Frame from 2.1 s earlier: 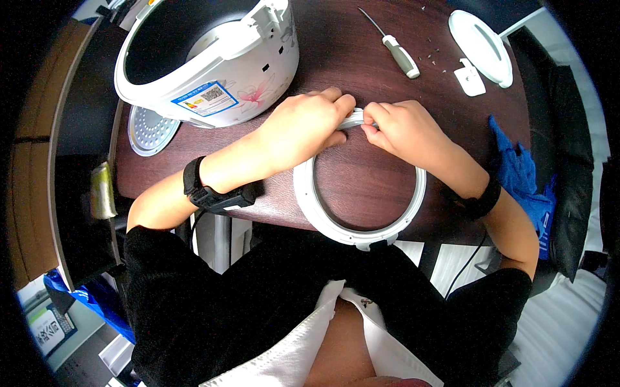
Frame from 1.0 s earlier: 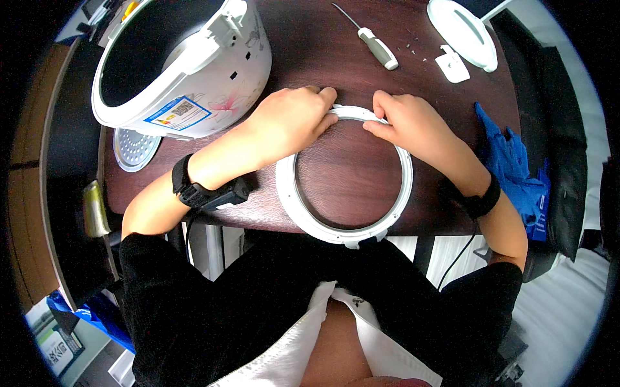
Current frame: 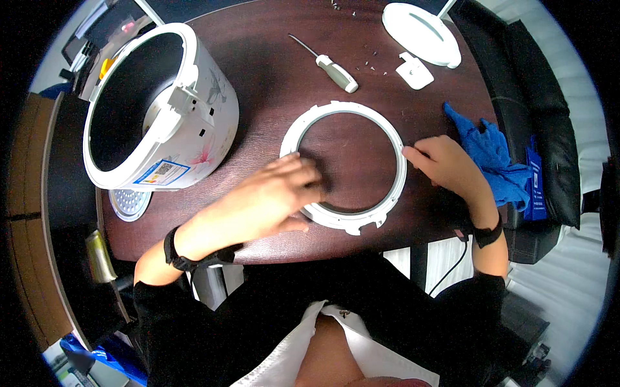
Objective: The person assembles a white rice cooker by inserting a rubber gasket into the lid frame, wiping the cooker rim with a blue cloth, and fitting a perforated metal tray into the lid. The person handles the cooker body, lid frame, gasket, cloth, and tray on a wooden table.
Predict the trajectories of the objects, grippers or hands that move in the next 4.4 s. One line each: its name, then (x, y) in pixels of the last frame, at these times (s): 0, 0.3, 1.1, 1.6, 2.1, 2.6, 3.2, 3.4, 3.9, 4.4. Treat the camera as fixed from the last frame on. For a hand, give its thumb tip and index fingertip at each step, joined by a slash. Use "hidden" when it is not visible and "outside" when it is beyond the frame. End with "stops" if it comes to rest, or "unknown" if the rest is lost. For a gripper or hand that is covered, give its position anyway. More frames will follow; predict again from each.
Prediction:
white lid frame ring with gasket: (344, 166) (344, 162) (283, 209) (249, 262) (349, 178) (348, 190) stops
white rice cooker body: (162, 109) (162, 109) (162, 109) (162, 109) (162, 109) (175, 99) (214, 97) (220, 107) (211, 118) (220, 120)
blue cloth: (492, 160) (492, 160) (492, 160) (492, 160) (492, 160) (487, 158) (386, 108) (336, 104) (272, 172) (306, 145)
left hand: (300, 223)/(322, 194) (297, 210)/(310, 196) (312, 255)/(316, 229) (305, 295)/(302, 271) (189, 193)/(153, 155) (210, 143)/(161, 160) (274, 181)/(240, 132) (228, 197)/(180, 162) (284, 200)/(222, 189) (239, 216)/(183, 192)
right hand: (406, 150)/(423, 165) (471, 160)/(476, 170) (387, 255)/(377, 217) (416, 254)/(407, 237) (407, 220)/(396, 202) (463, 180)/(467, 159) (412, 117)/(404, 50) (357, 115)/(320, 64) (323, 182)/(283, 140) (346, 157)/(321, 119)

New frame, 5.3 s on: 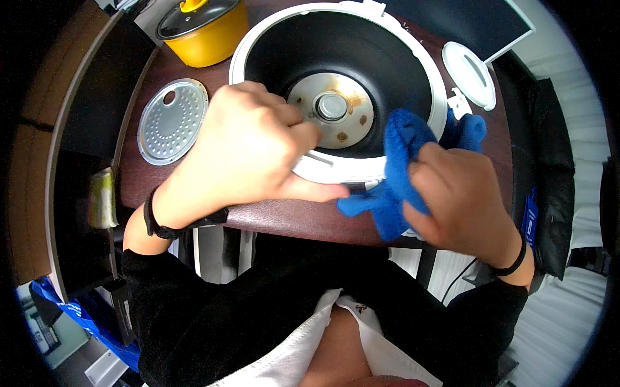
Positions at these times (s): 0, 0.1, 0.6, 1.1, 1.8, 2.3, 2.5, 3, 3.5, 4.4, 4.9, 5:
white rice cooker body: (338, 94) (338, 95) (337, 90) (336, 94) (333, 93) (337, 86) (335, 86) (334, 84) (332, 86) (299, 77) (286, 84) (288, 81)
blue cloth: (407, 169) (390, 181) (426, 161) (409, 162) (423, 159) (456, 79) (431, 44) (423, 38) (425, 42) (445, 97) (419, 39) (401, 52)
left hand: (327, 194)/(288, 141) (348, 197)/(304, 146) (317, 191)/(285, 134) (315, 190)/(283, 143) (313, 190)/(281, 146) (323, 191)/(280, 146) (326, 191)/(278, 149) (325, 190)/(284, 147) (314, 190)/(277, 144) (379, 162)/(343, 147) (246, 150)/(206, 134) (237, 125)/(202, 118)
right hand: (402, 210)/(411, 183) (383, 219)/(391, 196) (426, 179)/(427, 142) (389, 197)/(392, 163) (426, 186)/(421, 158) (408, 32)/(396, 19) (374, 17)/(360, 4) (378, 8)/outside (398, 22)/(373, 8) (428, 94)/(425, 74) (420, 69)/(404, 50) (413, 91)/(410, 78)

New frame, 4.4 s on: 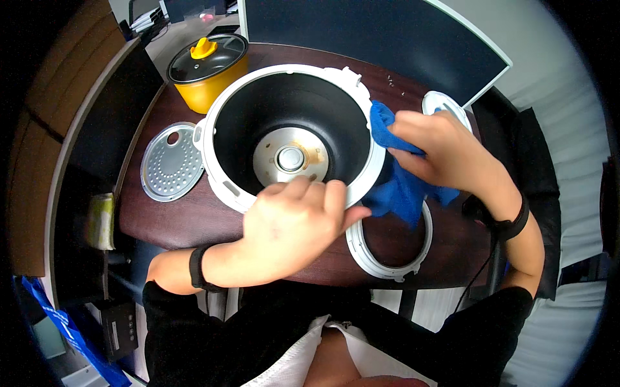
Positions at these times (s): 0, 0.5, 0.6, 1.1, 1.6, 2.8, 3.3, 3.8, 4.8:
white rice cooker body: (292, 141) (279, 147) (281, 143) (280, 122) (282, 119) (277, 122) (281, 121) (290, 118) (296, 115)
blue cloth: (399, 169) (389, 137) (378, 152) (377, 176) (375, 158) (366, 185) (375, 166) (391, 152) (399, 144)
left hand: (354, 216)/(324, 204) (246, 203)/(212, 184) (239, 181)/(210, 170) (331, 208)/(293, 175) (322, 193)/(278, 178) (315, 194)/(273, 178) (317, 192)/(274, 177) (305, 188)/(262, 170) (322, 189)/(305, 164)
right hand: (399, 155)/(397, 137) (390, 137)/(378, 121) (383, 157)/(382, 145) (351, 149)/(355, 135) (346, 147)/(342, 124) (345, 176)/(333, 145) (340, 164)/(360, 133) (363, 141)/(390, 119) (370, 134)/(397, 115)

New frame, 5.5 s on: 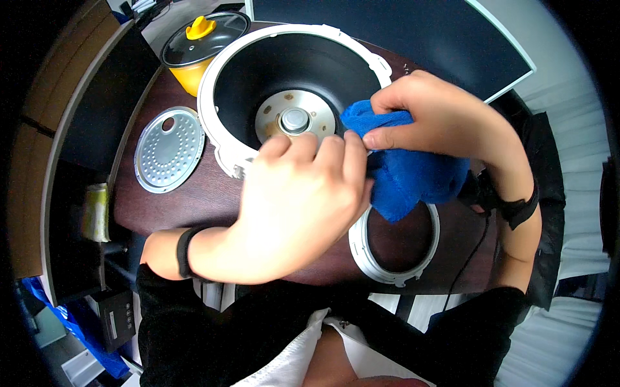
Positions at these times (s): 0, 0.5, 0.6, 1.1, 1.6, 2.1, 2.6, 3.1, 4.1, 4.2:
white rice cooker body: (294, 108) (297, 103) (292, 104) (285, 105) (268, 102) (263, 102) (262, 111) (254, 108) (243, 116) (242, 114)
blue cloth: (405, 163) (414, 128) (410, 129) (412, 123) (400, 120) (386, 126) (343, 155) (347, 106) (243, 95) (251, 90)
left hand: (352, 186)/(339, 154) (334, 193)/(294, 170) (322, 196)/(276, 171) (338, 200)/(289, 172) (291, 195)/(240, 177) (290, 186)/(235, 181) (311, 188)/(263, 184) (216, 118)/(171, 55) (227, 142)/(187, 68) (226, 142)/(186, 68)
right hand: (369, 142)/(381, 123) (384, 110)/(419, 93) (379, 108)/(414, 85) (371, 109)/(397, 87) (360, 95)/(381, 63) (365, 84)/(375, 71) (368, 130)/(372, 124) (391, 50)/(397, 47) (199, 63)/(222, 54) (205, 55)/(226, 44)

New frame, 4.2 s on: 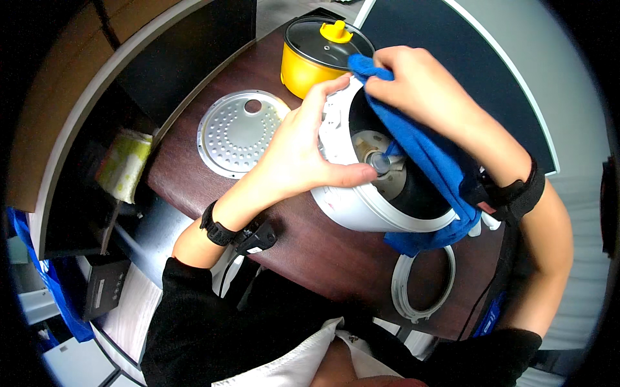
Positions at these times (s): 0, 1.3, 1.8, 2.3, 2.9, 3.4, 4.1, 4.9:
white lid frame ring with gasket: (423, 279) (423, 279) (423, 279) (423, 279) (424, 277) (438, 294) (435, 201) (423, 180)
white rice cooker body: (385, 158) (405, 159) (403, 163) (410, 172) (423, 187) (415, 195) (403, 205) (395, 200)
blue cloth: (429, 160) (497, 249) hidden hidden (484, 312) stops
left hand: (371, 179)/(345, 80) (348, 198)/(342, 91) (333, 177)/(326, 78) (348, 194)/(327, 92) (358, 216)/(361, 144) (364, 234)/(368, 182) (363, 233)/(352, 142) (362, 215)/(378, 165)
right hand: (368, 81)/(378, 78) (562, 235)/(559, 226) unknown

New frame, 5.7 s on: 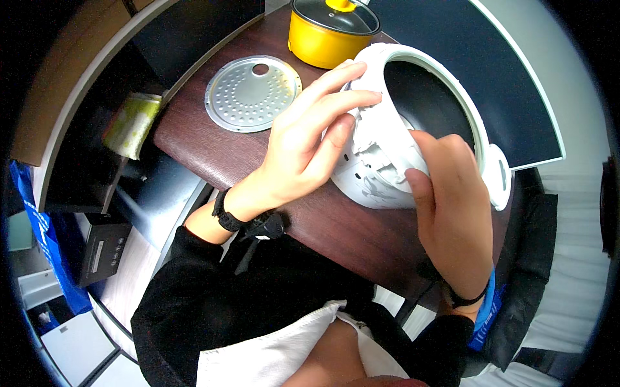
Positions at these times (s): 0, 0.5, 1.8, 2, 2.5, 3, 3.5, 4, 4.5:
white lid frame ring with gasket: (420, 118) (451, 131) (415, 226) (416, 225) (412, 225) (412, 234) stops
white rice cooker body: (399, 140) (402, 137) (406, 113) (407, 109) (399, 111) stops
left hand: (347, 115)/(375, 97) (381, 172)/(390, 94) (360, 137)/(374, 93) (363, 126)/(378, 86) (395, 145)/(415, 128) (407, 205)/(417, 191) (407, 204)/(417, 189) (409, 202)/(417, 188) (405, 206)/(410, 191)
right hand: (405, 179)/(414, 138) (444, 204)/(453, 164) (377, 254)/(389, 240) (379, 251)/(391, 243) (436, 199)/(442, 188) (428, 205)/(430, 199) stops

